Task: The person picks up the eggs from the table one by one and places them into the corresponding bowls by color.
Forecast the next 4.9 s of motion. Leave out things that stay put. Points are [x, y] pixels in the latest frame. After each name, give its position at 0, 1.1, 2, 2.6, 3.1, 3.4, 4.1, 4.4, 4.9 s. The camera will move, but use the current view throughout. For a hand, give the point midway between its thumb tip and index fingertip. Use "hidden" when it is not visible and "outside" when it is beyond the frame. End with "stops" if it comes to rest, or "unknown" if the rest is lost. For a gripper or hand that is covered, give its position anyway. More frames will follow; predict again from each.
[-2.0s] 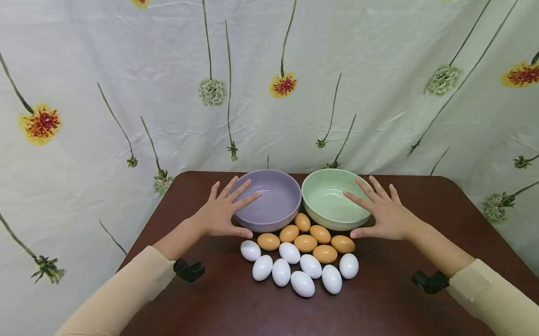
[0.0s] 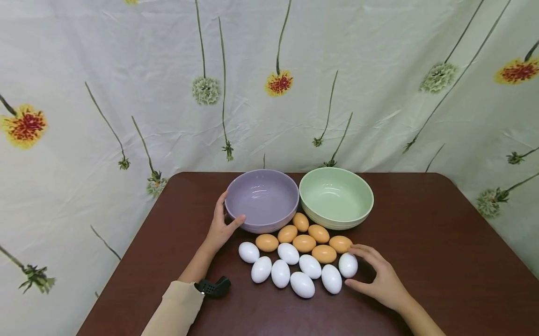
white egg: [348, 265] [348, 265] [347, 245] [336, 230] [324, 219] [318, 212] [299, 195] [288, 190] [274, 187]
right hand: [335, 267] [334, 264] [332, 244] [324, 231] [312, 220] [305, 213] [288, 196] [278, 191] [264, 188]

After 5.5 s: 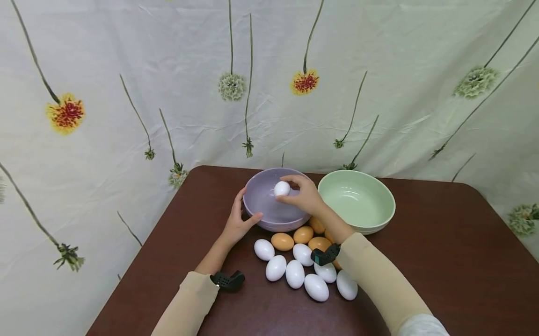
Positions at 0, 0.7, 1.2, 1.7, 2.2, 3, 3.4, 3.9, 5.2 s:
white egg: [282, 189] [274, 198] [274, 207] [275, 211] [290, 201] stops
right hand: [268, 189] [259, 197] [260, 207] [260, 211] [259, 199] [272, 205] [286, 214] [305, 229] [334, 273]

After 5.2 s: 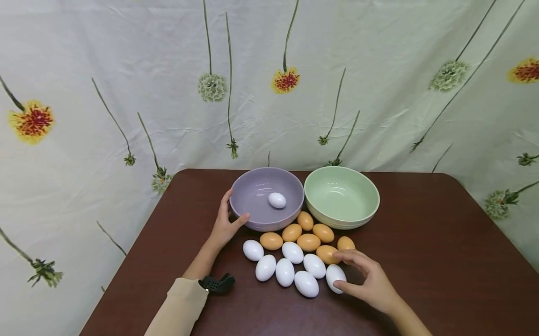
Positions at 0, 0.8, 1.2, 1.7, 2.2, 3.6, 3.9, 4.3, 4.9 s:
white egg: [336, 278] [336, 278] [337, 279] [337, 281] [338, 282] [321, 246] [315, 240] [307, 231] [293, 218]
right hand: [323, 270] [323, 278] [323, 279] [322, 280] [322, 280] [309, 245] [302, 238] [294, 230] [280, 218]

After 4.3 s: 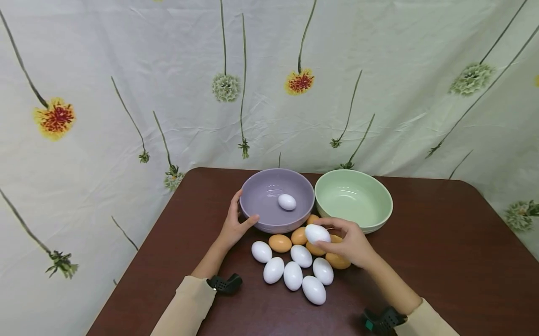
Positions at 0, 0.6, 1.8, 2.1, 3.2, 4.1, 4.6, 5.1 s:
white egg: [318, 235] [304, 222] [282, 204] [276, 199] [272, 209] stops
right hand: [304, 233] [289, 220] [266, 203] [262, 198] [256, 209] [257, 214] [256, 210] [257, 199]

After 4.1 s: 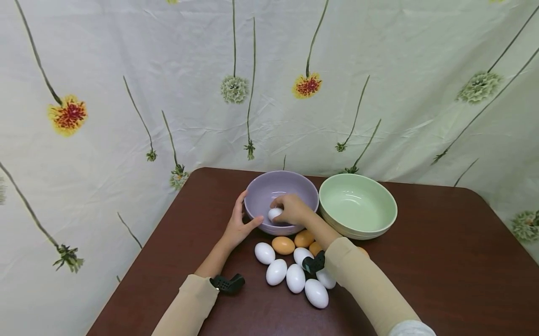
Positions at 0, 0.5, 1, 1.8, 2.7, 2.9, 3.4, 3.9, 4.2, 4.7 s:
right hand: [261, 215] [260, 211] [262, 201] [270, 201] [286, 224] [289, 232] [299, 251] [304, 276] [304, 285] [301, 292]

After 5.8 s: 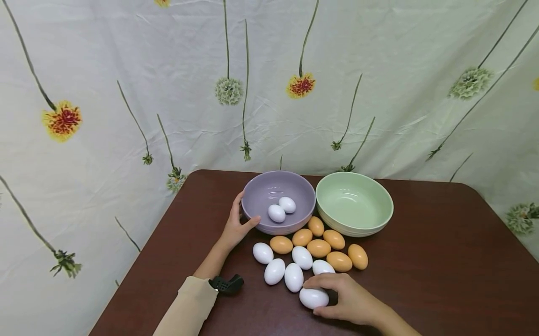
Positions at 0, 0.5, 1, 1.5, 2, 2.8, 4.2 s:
white egg: [314, 298] [311, 278] [306, 257] [302, 240] [296, 224] [286, 208] [285, 217]
right hand: [297, 297] [296, 279] [291, 256] [286, 239] [280, 223] [271, 207] [270, 218]

